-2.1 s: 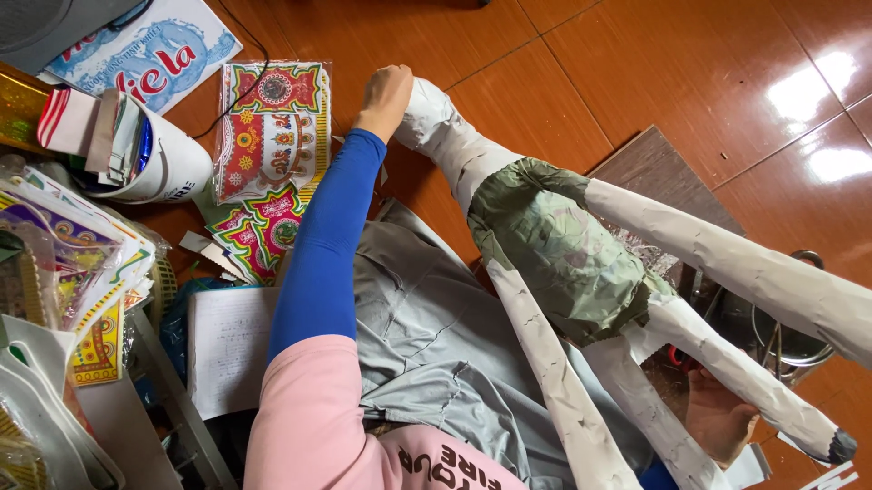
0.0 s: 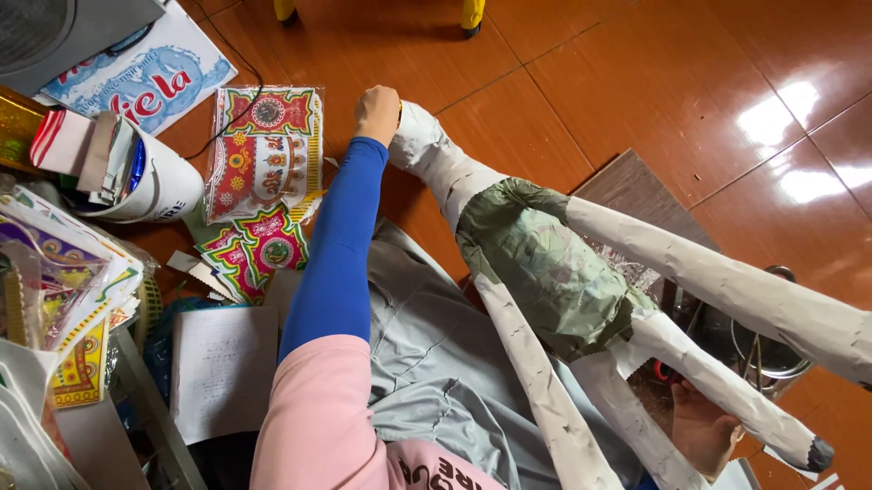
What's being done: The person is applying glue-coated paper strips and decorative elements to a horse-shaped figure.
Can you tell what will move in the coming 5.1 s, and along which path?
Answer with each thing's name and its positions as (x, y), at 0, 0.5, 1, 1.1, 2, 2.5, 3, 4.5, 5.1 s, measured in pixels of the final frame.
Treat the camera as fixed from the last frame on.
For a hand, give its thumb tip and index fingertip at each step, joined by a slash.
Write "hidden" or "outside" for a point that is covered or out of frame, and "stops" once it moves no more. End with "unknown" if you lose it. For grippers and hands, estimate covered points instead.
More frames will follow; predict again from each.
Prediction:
white paper horse figure: (548, 269) (547, 275) (545, 276) (546, 275) (545, 262) (547, 262) (540, 248) (573, 148) (573, 148)
wide white serrated paper strip: hidden hidden hidden hidden hidden hidden hidden (678, 359) (620, 358)
left hand: (388, 104)/(387, 105) (391, 108)/(390, 109) (390, 112)/(389, 114) (388, 108)/(387, 111) (378, 145)/(386, 126) (388, 137)/(390, 129) (435, 191)/(437, 179) (466, 362)/(458, 371) (515, 378)/(515, 381)

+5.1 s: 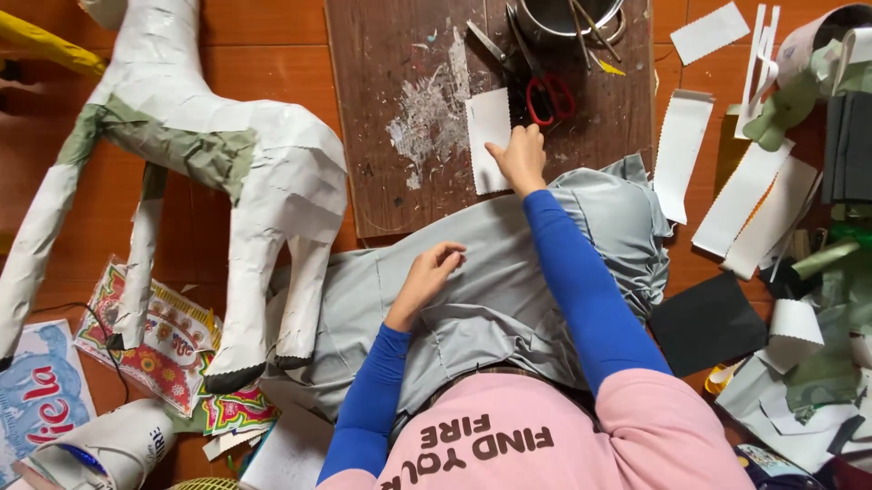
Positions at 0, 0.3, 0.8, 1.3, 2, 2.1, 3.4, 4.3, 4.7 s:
wide white serrated paper strip: (488, 139) (474, 133) (449, 142) (448, 177) (449, 175) (450, 176) (458, 175) (438, 171) (431, 171)
wooden glue brush: (580, 34) (580, 34) (580, 34) (580, 34) (580, 34) (580, 34) (580, 34) outside outside
left hand: (457, 255)/(463, 251) (454, 247)/(462, 243) (420, 198)/(436, 194) (421, 184)/(416, 167) (430, 191)/(413, 159) (432, 191)/(414, 160) (426, 192)/(423, 179) (426, 199)/(424, 192) (421, 195)/(424, 188)
right hand: (485, 147)/(509, 139) (495, 136)/(500, 133) (459, 154)/(465, 132) (457, 175)/(462, 151) (451, 171)/(451, 159) (451, 170)/(451, 159) (703, 20)/(701, 29) (587, 47)/(589, 23) (592, 48)/(578, 48)

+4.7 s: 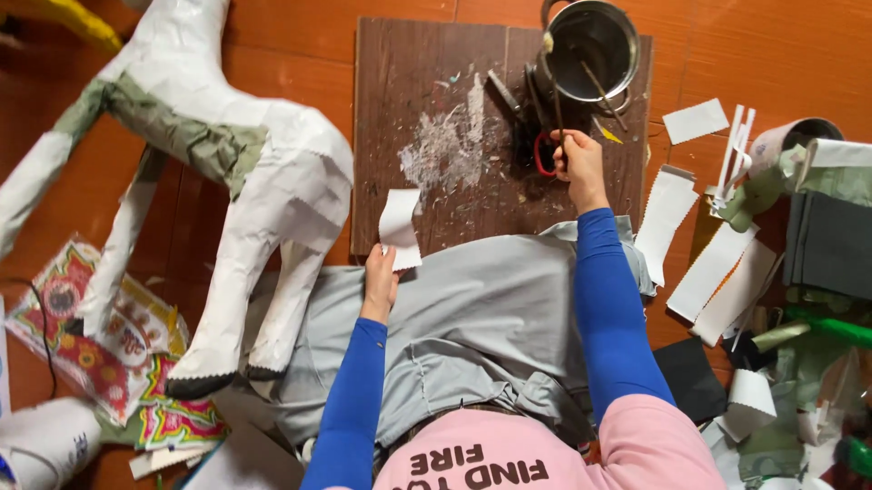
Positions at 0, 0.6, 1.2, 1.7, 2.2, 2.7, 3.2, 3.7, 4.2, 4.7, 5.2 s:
white paper horse figure: (204, 129) (204, 129) (204, 129) (204, 129) (204, 129) (204, 129) (204, 129) (204, 129) (204, 129) (204, 129) (198, 147)
wide white serrated paper strip: (401, 227) (398, 231) (404, 223) (410, 223) (410, 227) (411, 227) (409, 226) (414, 217) (433, 245) (408, 233) (432, 264)
wooden glue brush: (555, 88) (404, 227) (426, 269) (445, 266) (385, 216) (414, 225) (539, 79) (513, 78) stops
left hand: (393, 245)/(397, 239) (392, 249)/(402, 245) (399, 249)/(413, 242) (403, 246)/(416, 245) (403, 249)/(417, 243) (403, 249)/(418, 243) (395, 234)/(410, 225) (395, 223)/(410, 216) (413, 245)/(421, 251) (379, 226)/(400, 224) (241, 258)/(186, 206)
right hand: (563, 135)/(551, 133) (443, 255)/(423, 238) (462, 295)/(449, 279) (486, 302)/(467, 282) (427, 247)/(408, 229) (461, 255)/(436, 237) (557, 120)/(549, 98) (463, 231)/(424, 227) (478, 209)/(438, 207) (429, 247)/(424, 243) (455, 243)/(452, 242)

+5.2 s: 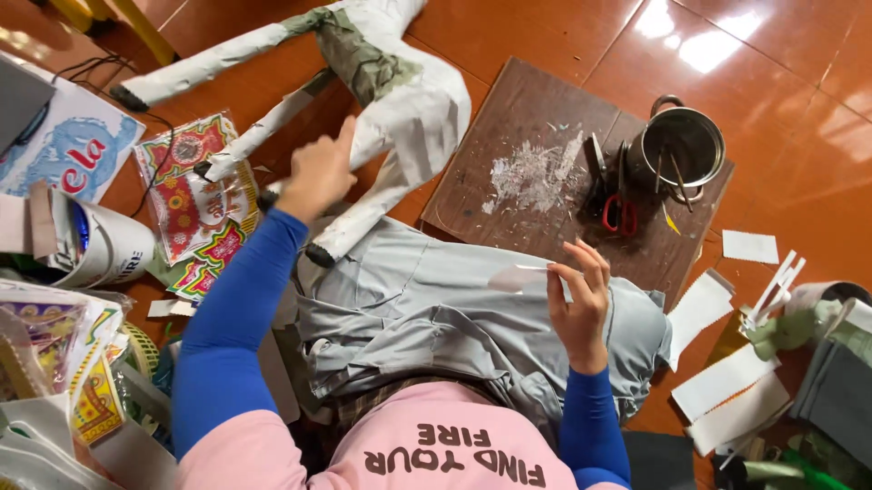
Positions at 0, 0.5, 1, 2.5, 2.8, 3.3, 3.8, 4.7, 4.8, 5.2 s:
white paper horse figure: (388, 79) (432, 4) (495, 4) outside outside (520, 1) outside outside outside outside
wide white serrated paper strip: (522, 276) (517, 280) (487, 292) (519, 61) (521, 62) (516, 75) (530, 43) (528, 45) (527, 46) (513, 36)
left hand: (354, 180)/(348, 115) outside/(401, 3) (478, 128)/(453, 95) (499, 38)/outside (507, 40)/outside (497, 71)/(439, 13) (508, 83)/(458, 18) (501, 88)/(454, 24) (502, 87)/(452, 25) (489, 80)/(460, 50)
right hand: (552, 271)/(553, 268) (542, 277)/(541, 272) (514, 256)/(514, 248) (540, 15)/outside (532, 31)/outside (509, 162)/(544, 92) (514, 132)/(511, 86) (512, 96)/(515, 79) (512, 92)/(521, 68) (514, 82)/(513, 70)

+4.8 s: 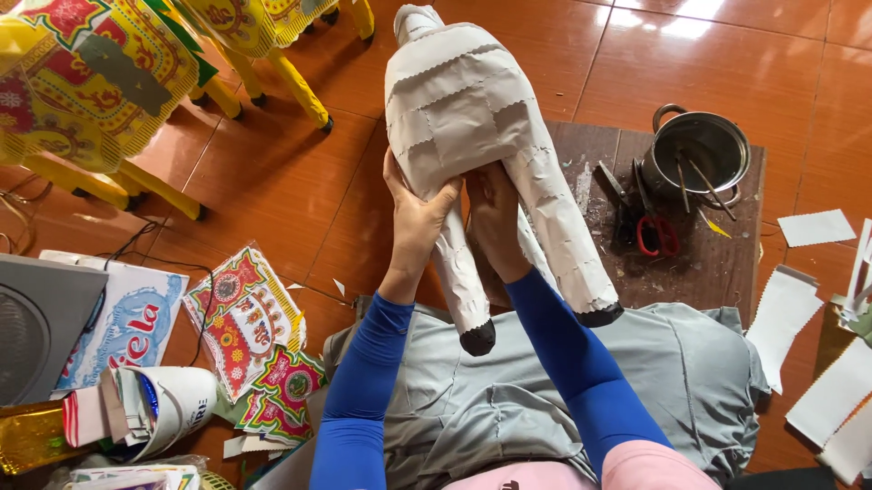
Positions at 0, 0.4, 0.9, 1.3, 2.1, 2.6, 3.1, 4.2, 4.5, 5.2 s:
white paper horse figure: (459, 102) (452, 98) (443, 101) (441, 104) (438, 101) (435, 100) (438, 102) (393, 122) (419, 143) (399, 302)
wide white serrated paper strip: (466, 136) (451, 130) (446, 131) (444, 136) (442, 132) (436, 130) (437, 130) hidden hidden hidden
left hand: (456, 182)/(391, 144) (441, 181)/(409, 158) (435, 179)/(405, 161) (432, 180)/(406, 163) (433, 183)/(405, 165) (428, 182)/(403, 165) (429, 180)/(403, 164) (416, 253)/(407, 244) (461, 295)/(441, 287) (304, 470)/(306, 473)
right hand: (469, 179)/(469, 156) (469, 165)/(464, 156) (479, 170)/(472, 160) (484, 171)/(476, 158) (451, 180)/(446, 158) (453, 176)/(449, 161) (443, 159)/(444, 146) (460, 280)/(421, 281) (438, 315)/(437, 269) (497, 332)/(489, 331)

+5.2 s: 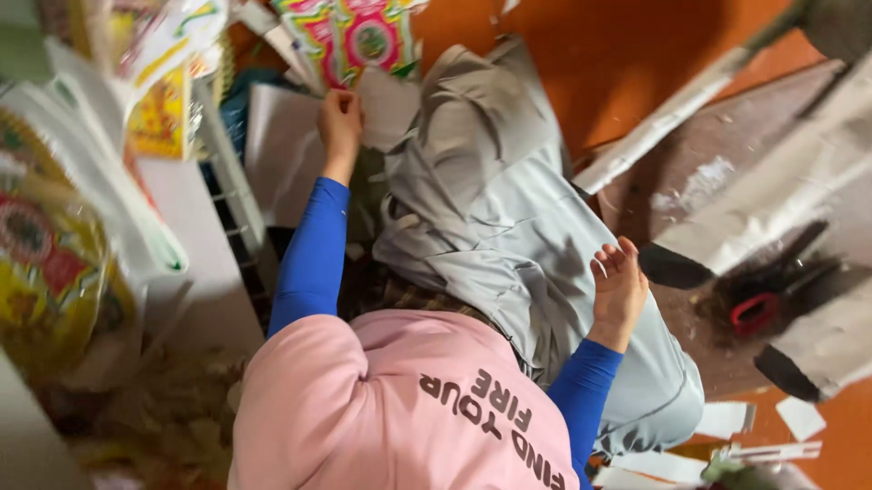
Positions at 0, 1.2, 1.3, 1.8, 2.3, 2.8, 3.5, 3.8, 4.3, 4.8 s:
white paper horse figure: (811, 136) (811, 136) (811, 136) (811, 136) (811, 136) (811, 136) (832, 42) outside outside outside
white notebook: (283, 152) (329, 130) (329, 133) (305, 103) (341, 135) (370, 161) hidden hidden hidden hidden
thin white paper strips: (777, 451) (777, 451) (777, 451) (777, 451) (777, 451) (777, 451) (777, 451) (777, 451) (777, 451) (773, 469)
left hand: (360, 97)/(359, 101) (275, 60)/(269, 45) (283, 69)/(274, 50) (269, 63)/(272, 63) unknown
right hand: (633, 252)/(623, 239) (611, 228)/(604, 220) (610, 227)/(604, 218) (606, 221)/(600, 212) (607, 219)/(601, 211) (601, 233)/(596, 225) (561, 222)/(566, 215) (605, 238)/(611, 234) (744, 461)/(744, 457) (730, 451)/(748, 469)

